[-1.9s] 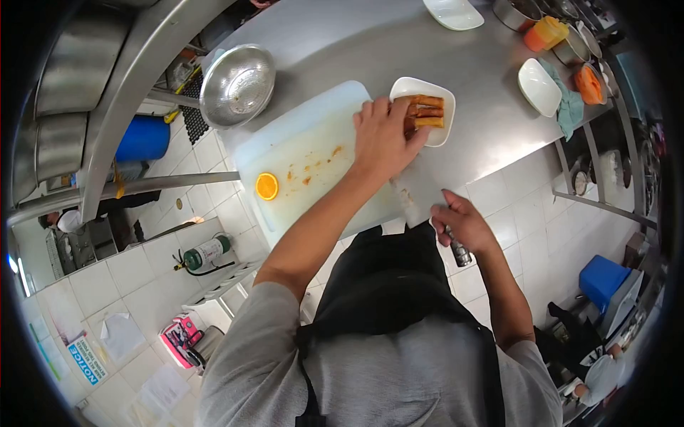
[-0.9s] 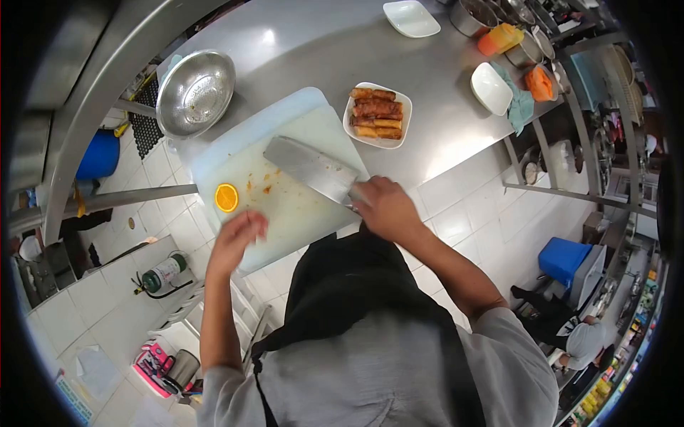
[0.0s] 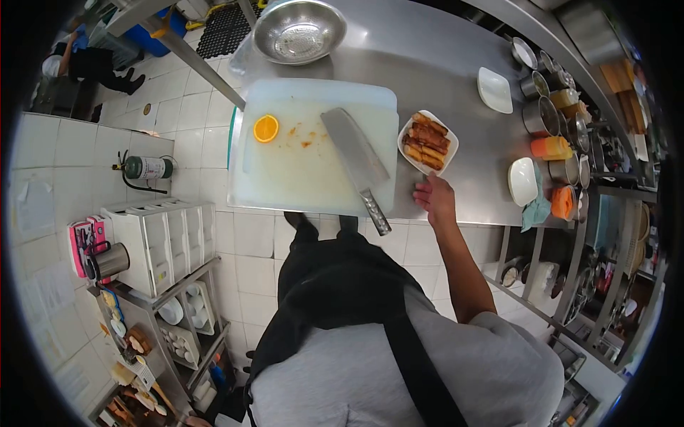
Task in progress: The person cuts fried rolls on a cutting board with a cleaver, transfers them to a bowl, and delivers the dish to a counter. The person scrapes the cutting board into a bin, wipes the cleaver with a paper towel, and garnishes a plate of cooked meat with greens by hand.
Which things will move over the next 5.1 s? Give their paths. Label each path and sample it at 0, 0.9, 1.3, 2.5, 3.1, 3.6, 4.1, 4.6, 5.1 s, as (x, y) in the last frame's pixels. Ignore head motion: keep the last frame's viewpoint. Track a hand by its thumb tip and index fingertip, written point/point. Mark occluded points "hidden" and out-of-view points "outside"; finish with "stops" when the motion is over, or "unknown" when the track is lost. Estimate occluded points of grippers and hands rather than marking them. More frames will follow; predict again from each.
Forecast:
left hand: (275, 315)/(272, 316) (278, 307)/(276, 304) (275, 302)/(274, 296) (277, 301)/(273, 295) (276, 299)/(273, 293) (272, 295)/(276, 298) (278, 298)/(273, 292) (276, 298)/(277, 298) (277, 299)/(271, 292)
right hand: (430, 175)/(427, 177) (430, 123)/(428, 114) (428, 144)/(429, 132) (447, 130)/(448, 122) (437, 168)/(447, 161) (443, 164)/(450, 157) (433, 141)/(437, 134) (441, 146)/(443, 132) (432, 123)/(431, 119)

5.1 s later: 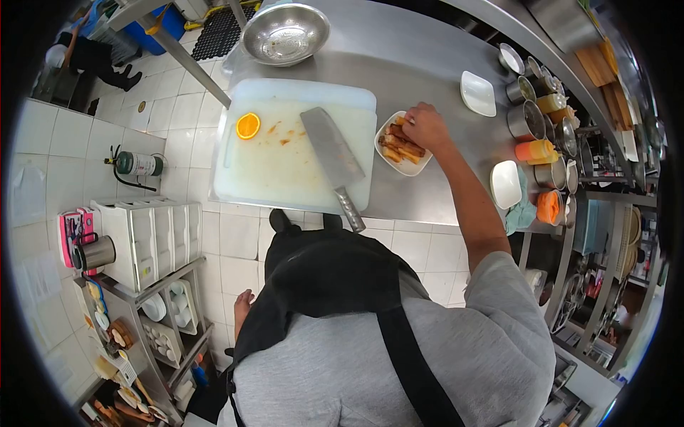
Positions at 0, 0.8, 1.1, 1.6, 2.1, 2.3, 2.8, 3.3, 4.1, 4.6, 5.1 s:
white square bowl: (403, 145) (403, 145) (403, 145) (403, 145) (403, 145) (403, 145) (403, 145) (395, 149) (187, 263) (165, 359) (149, 369)
fried rolls: (402, 142) (395, 143) (402, 142) (402, 142) (404, 143) (404, 143) (404, 143) (407, 143) (203, 233) (165, 351) (149, 368)
left hand: (256, 298)/(251, 290) (255, 298)/(249, 286) (255, 297)/(251, 290) (255, 295)/(249, 284) (254, 296)/(254, 293) (253, 294)/(249, 287) (251, 294)/(251, 293) (250, 303)/(254, 303) (256, 356)/(263, 353) (317, 375)/(323, 369) (299, 380)/(305, 374)
right hand: (410, 123)/(409, 120) (402, 143)/(405, 133) (401, 164)/(403, 158) (393, 164)/(400, 156) (426, 149)/(433, 140) (424, 148)/(428, 137) (435, 161)/(441, 160) (418, 166)/(416, 172) (233, 233)/(239, 238) (168, 344)/(173, 345) (151, 365)/(155, 365)

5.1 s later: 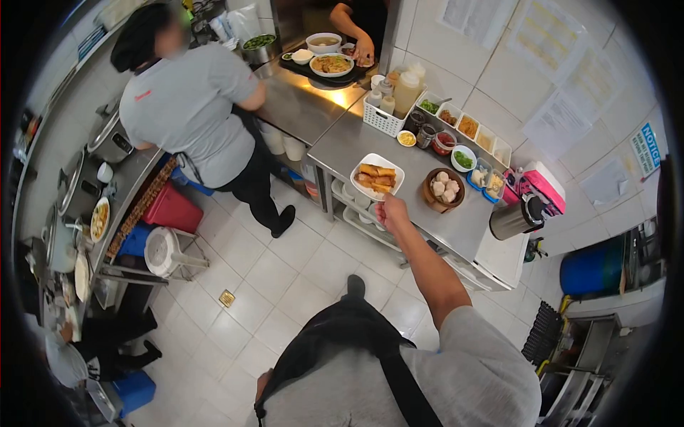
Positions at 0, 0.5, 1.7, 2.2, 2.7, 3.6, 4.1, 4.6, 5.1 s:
white square bowl: (377, 178) (368, 151) stops
fried rolls: (376, 178) (368, 150) stops
left hand: (270, 365)/(270, 366) (263, 333)/(261, 327) (312, 339)/(310, 332) (387, 358)/(383, 350) (451, 389)/(447, 383) outside outside outside/(498, 423) outside
right hand: (383, 194)/(379, 202) (356, 257)/(350, 255) outside outside outside outside outside outside outside

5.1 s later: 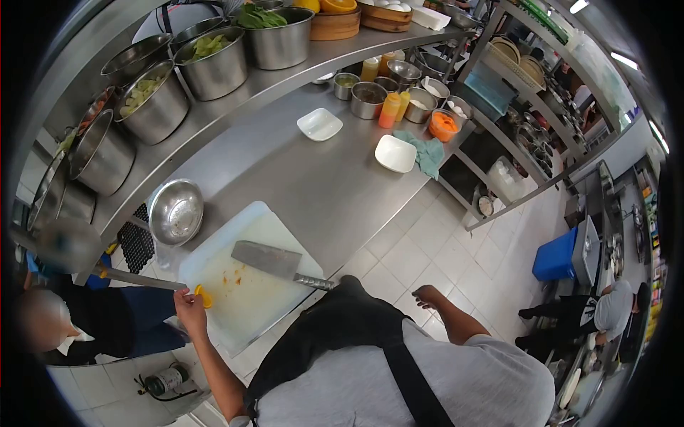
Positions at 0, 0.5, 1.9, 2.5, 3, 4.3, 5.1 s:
steel cleaver: (274, 263) (274, 263) (274, 263) (274, 263) (269, 260) (276, 266) (237, 305)
white cutting board with handle slot: (251, 283) (251, 283) (251, 283) (251, 283) (249, 283) (257, 302) (229, 356)
orange slice: (203, 297) (265, 257) (395, 5) (395, 5) (395, 5) hidden hidden
left hand: (196, 296)/(187, 291) (250, 258)/(242, 247) (283, 296)/(284, 292) (229, 340)/(228, 341) (215, 321)/(209, 327) (225, 342)/(225, 341) (225, 406)/(229, 397)
right hand: (410, 292)/(412, 295) (322, 259)/(316, 257) (413, 4)/(411, 11) (340, 237)/(334, 232) (304, 285)/(295, 272) (312, 289)/(306, 275) (283, 324)/(271, 310)

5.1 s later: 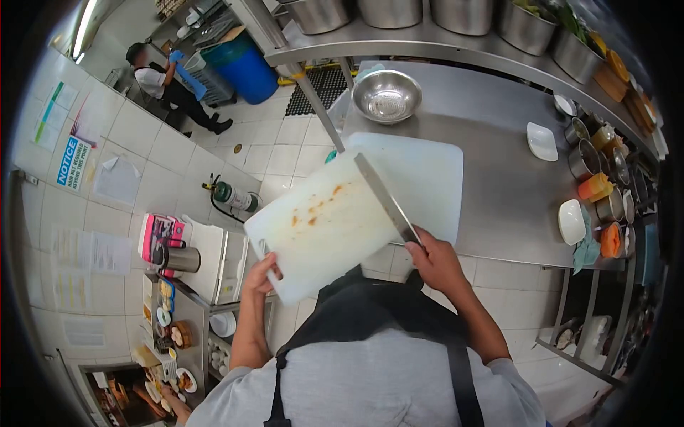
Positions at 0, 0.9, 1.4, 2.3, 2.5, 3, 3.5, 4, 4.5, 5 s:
steel cleaver: (387, 199) (254, 189) (241, 193) (283, 174) (245, 187) (297, 165) (293, 174) (230, 195) (279, 169) (272, 167)
white cutting board with handle slot: (324, 226) (243, 189) (248, 198) (233, 196) (238, 188) (217, 191) (213, 194) (219, 177) (199, 182) (200, 181)
left hand: (271, 253)/(282, 252) (223, 212)/(224, 214) (229, 216)/(230, 215) (217, 208)/(219, 207) (226, 198)/(224, 200) (201, 210)/(201, 208) (198, 215)/(201, 211) (207, 194)/(207, 195) (188, 202)/(189, 201) (188, 200)/(191, 195)
right hand: (410, 246)/(410, 227) (266, 217)/(270, 204) (256, 215)/(257, 205) (290, 200)/(295, 188) (264, 215)/(261, 201) (304, 192)/(309, 182) (301, 194)/(302, 183) (255, 220)/(247, 205) (292, 196)/(290, 182) (288, 192)/(285, 179)

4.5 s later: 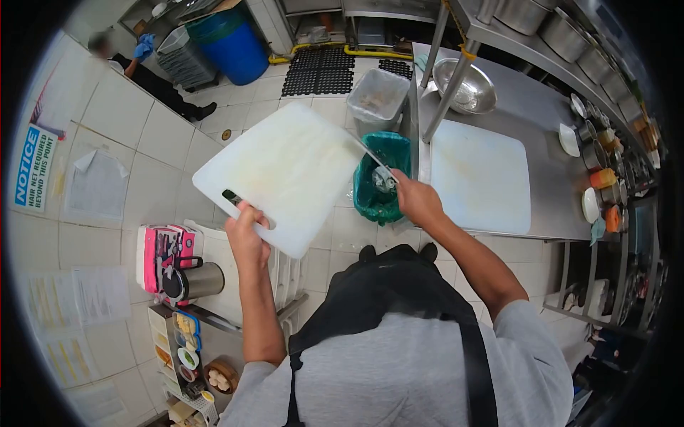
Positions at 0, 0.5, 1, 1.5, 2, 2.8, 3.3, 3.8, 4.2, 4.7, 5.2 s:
steel cleaver: (372, 156) (362, 154) (298, 194) (360, 164) (311, 213) (337, 155) (358, 144) (324, 136) (294, 161) (329, 154) (299, 188)
white cutting board with handle slot: (280, 176) (286, 175) (294, 166) (295, 185) (303, 183) (299, 185) (292, 189) (294, 193) (294, 183) (286, 182) (286, 175)
left hand: (255, 210)/(257, 208) (260, 206)/(265, 198) (278, 197)/(278, 195) (276, 218)/(282, 205) (284, 209)/(286, 197) (276, 217)/(283, 200) (271, 226)/(279, 210) (277, 233)/(284, 214) (277, 219)/(284, 206) (272, 214)/(279, 202) (272, 206)/(276, 190)
right hand: (401, 190)/(395, 173) (394, 185)/(388, 169) (361, 223)/(342, 203) (383, 188)/(376, 170) (379, 236)/(357, 217) (377, 195)/(370, 176) (387, 182)/(381, 161) (361, 173)/(355, 156) (350, 201)/(338, 180) (367, 191)/(359, 172) (362, 217)/(345, 197)

